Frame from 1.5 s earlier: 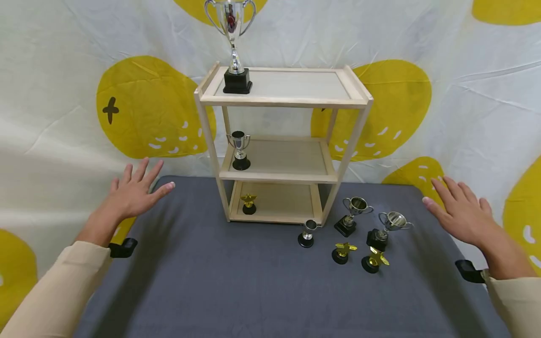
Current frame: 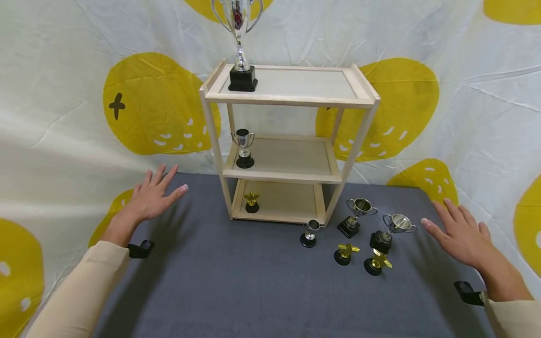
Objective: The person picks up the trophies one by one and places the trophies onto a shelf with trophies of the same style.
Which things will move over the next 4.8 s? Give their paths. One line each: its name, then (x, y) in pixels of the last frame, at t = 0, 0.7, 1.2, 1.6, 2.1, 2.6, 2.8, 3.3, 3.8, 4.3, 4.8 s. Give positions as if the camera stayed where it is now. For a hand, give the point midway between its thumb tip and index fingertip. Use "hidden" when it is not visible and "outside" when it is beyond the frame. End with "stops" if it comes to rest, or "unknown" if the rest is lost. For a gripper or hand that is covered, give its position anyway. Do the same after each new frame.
left hand: (184, 177) (189, 173) (197, 168) unknown
right hand: (438, 211) (432, 215) (432, 218) (429, 222) (421, 224) (415, 229) (411, 229) (409, 227) (405, 227) stops

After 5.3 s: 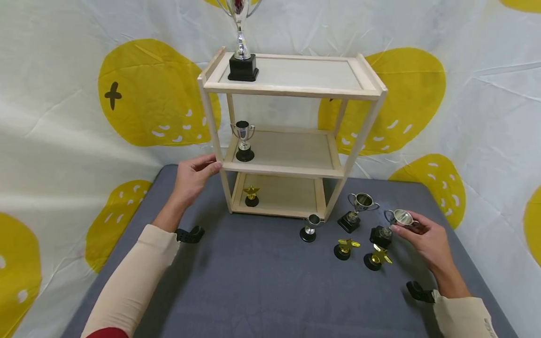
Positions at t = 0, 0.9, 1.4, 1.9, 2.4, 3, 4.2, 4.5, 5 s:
silver cup trophy with square black base: (391, 227) (394, 227) (396, 226) (398, 225) (400, 224) (401, 222) (406, 217) stops
right hand: (405, 222) (408, 220) (410, 219) (412, 218) (415, 217) (417, 214) (421, 210) stops

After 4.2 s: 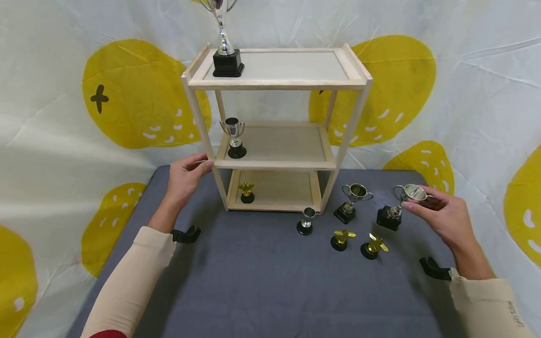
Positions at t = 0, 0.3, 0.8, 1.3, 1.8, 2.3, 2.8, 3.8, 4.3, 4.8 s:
silver cup trophy with square black base: (400, 207) (402, 206) (403, 206) (403, 203) (404, 202) (405, 200) (405, 197) (406, 191) (405, 188) (403, 184)
right hand: (414, 198) (416, 198) (417, 197) (420, 191) (422, 190) (423, 188) (422, 184) (422, 179) (421, 177) (420, 173)

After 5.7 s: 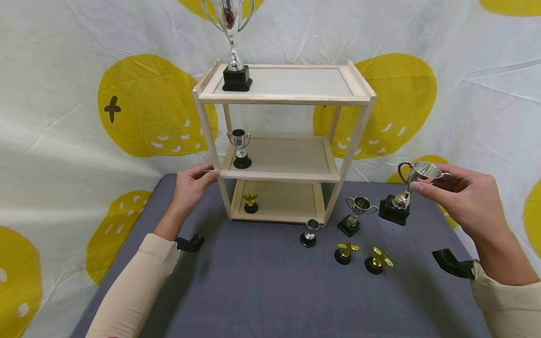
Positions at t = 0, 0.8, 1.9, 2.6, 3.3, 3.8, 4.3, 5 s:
silver cup trophy with square black base: (408, 192) (411, 183) (407, 179) (404, 175) (398, 173) (391, 171) (382, 168) (372, 164)
right hand: (423, 180) (430, 168) (423, 166) (419, 162) (412, 158) (403, 158) (396, 154) (386, 148)

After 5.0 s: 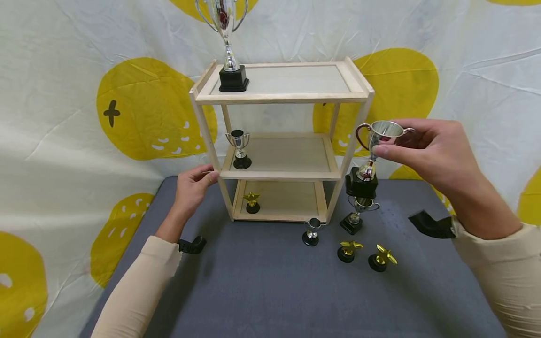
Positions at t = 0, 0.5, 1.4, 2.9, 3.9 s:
silver cup trophy with square black base: (372, 161) (364, 159) (341, 158) (319, 149) (305, 144)
right hand: (385, 145) (375, 143) (350, 140) (326, 129) (310, 123)

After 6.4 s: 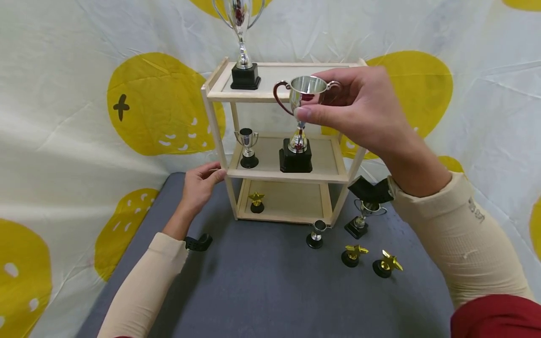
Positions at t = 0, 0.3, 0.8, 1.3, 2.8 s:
silver cup trophy with square black base: (301, 127) (300, 125) (296, 120) (298, 112) (301, 84)
right hand: (304, 105) (303, 101) (298, 97) (303, 90) (308, 57)

